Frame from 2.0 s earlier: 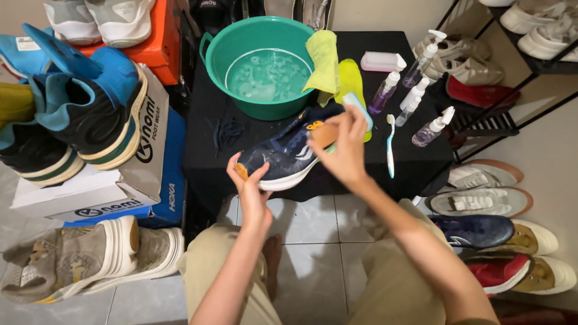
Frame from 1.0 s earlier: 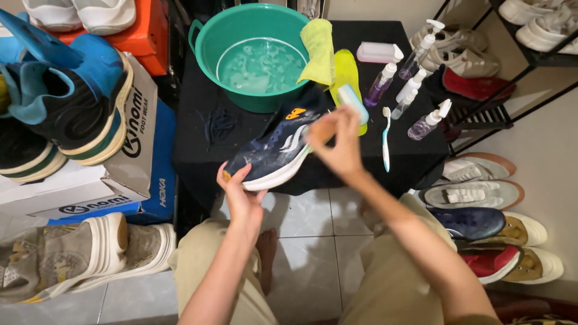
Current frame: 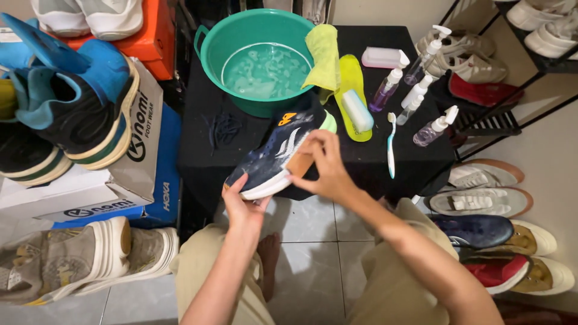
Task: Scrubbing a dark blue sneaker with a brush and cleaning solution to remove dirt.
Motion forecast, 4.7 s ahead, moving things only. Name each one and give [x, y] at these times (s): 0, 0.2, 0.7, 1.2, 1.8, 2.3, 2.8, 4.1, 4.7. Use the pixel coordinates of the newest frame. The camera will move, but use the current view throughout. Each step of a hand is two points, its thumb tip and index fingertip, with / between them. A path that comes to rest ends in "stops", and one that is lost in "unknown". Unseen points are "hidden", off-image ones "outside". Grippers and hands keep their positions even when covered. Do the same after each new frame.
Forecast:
wooden scrub brush: [301, 162] [328, 126] [304, 165] [326, 131] [298, 160] [325, 130] [328, 130] [297, 165] [317, 143]
left hand: [244, 170]/[230, 173] [244, 169]/[230, 173] [245, 172]/[229, 175] [248, 170]/[228, 171] [252, 172]/[227, 170] [253, 168]/[229, 166] [252, 168]/[231, 166] [261, 172]/[234, 166] [263, 172]/[236, 165]
right hand: [288, 177]/[301, 152] [313, 137]/[333, 117] [291, 182]/[299, 153] [313, 143]/[326, 119] [281, 178]/[287, 151] [310, 138]/[326, 115] [313, 134]/[332, 115] [280, 179]/[296, 146] [302, 153]/[321, 125]

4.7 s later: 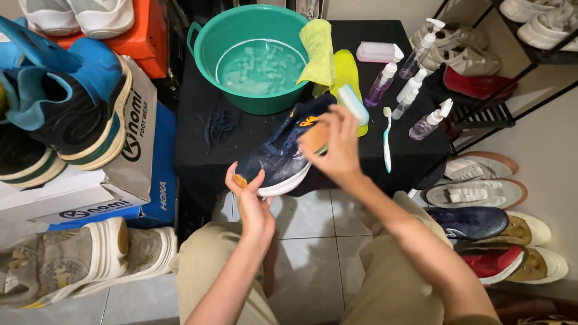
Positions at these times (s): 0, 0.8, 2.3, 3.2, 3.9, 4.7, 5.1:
wooden scrub brush: [315, 138] [321, 133] [348, 133] [343, 129] stops
purple pump bottle: [380, 85] [380, 85] [380, 85] [379, 83] [350, 134] [319, 159] [322, 151]
right hand: [300, 148]/[319, 120] [304, 144]/[327, 112] [351, 127]/[344, 140] [381, 74]/[407, 54] [346, 111]/[352, 98] [301, 152]/[292, 128] [308, 144]/[300, 121]

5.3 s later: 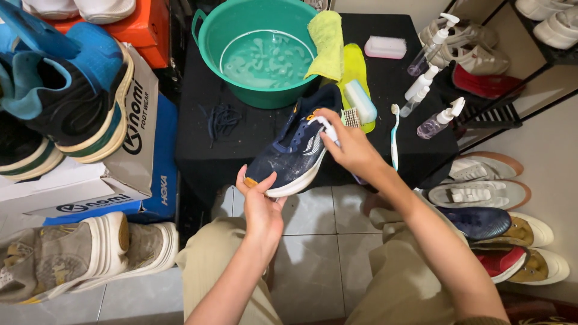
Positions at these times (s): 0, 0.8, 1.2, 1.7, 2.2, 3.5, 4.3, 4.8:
wooden scrub brush: [350, 121] [350, 121] [350, 121] [350, 121] [352, 131] [277, 60] [293, 69] [298, 55]
purple pump bottle: [340, 144] [404, 101] [393, 99] stops
left hand: [275, 172]/[243, 163] [255, 166]/[241, 167] [250, 164]/[242, 167] [249, 166]/[248, 174] [246, 169]/[250, 182] [242, 175]/[259, 171] [252, 172]/[256, 170] [258, 163]/[251, 176]
right hand: [323, 137]/[317, 113] [401, 81]/[408, 77] [395, 83]/[402, 76] [362, 115]/[373, 109] [342, 143]/[359, 120] [277, 53]/[272, 46] [299, 70]/[291, 68] [304, 71]/[295, 53]

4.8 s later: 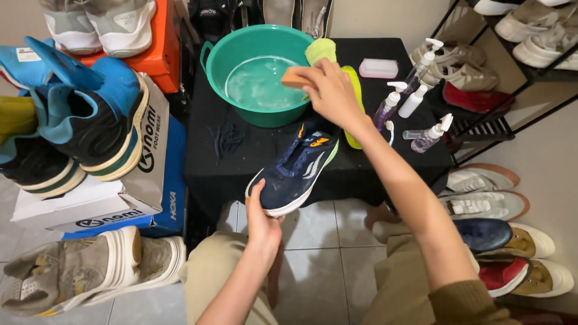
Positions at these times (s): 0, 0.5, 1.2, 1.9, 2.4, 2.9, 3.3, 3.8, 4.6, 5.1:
wooden scrub brush: [298, 78] [326, 82] [308, 176] [307, 187] [313, 164] [327, 152] [320, 162] [314, 180] [315, 185] [332, 158]
right hand: [304, 91]/[296, 75] [334, 81]/[331, 74] [312, 191]/[302, 178] [308, 202]/[301, 190] [319, 185]/[316, 177] [326, 167]/[321, 150] [320, 181]/[313, 173] [313, 200]/[315, 190] [316, 208]/[307, 186] [330, 181]/[332, 162]

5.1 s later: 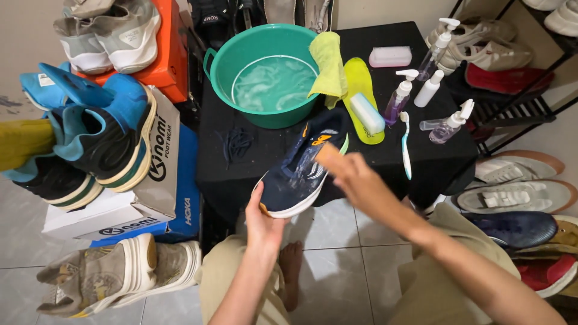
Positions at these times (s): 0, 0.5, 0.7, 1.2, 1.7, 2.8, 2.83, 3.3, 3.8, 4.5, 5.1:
wooden scrub brush: [331, 159] [335, 157] [324, 170] [347, 139] [315, 168] [331, 155] [324, 166] [316, 185] [336, 155] [324, 181] [337, 152]
right hand: [332, 182]/[333, 162] [332, 179]/[329, 154] [332, 192]/[310, 170] [342, 159]/[345, 138] [311, 178]/[306, 163] [332, 174]/[328, 155] [326, 184]/[319, 163] [321, 205]/[309, 187] [338, 172]/[332, 153] [329, 199]/[319, 176] [334, 172]/[333, 150]

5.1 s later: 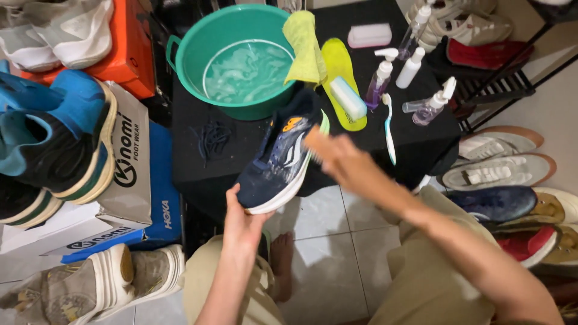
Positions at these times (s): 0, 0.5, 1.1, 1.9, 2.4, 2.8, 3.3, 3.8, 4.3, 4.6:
wooden scrub brush: [321, 144] [299, 182] [327, 130] [318, 150] [299, 178] [291, 198] [314, 152] [304, 172] [301, 180] [296, 189]
right hand: [318, 165]/[316, 142] [301, 203]/[279, 177] [320, 154]/[323, 132] [321, 169]/[314, 139] [308, 201]/[286, 176] [299, 219]/[279, 191] [318, 172]/[313, 151] [317, 194]/[291, 174] [309, 200]/[301, 190] [307, 215]/[286, 187]

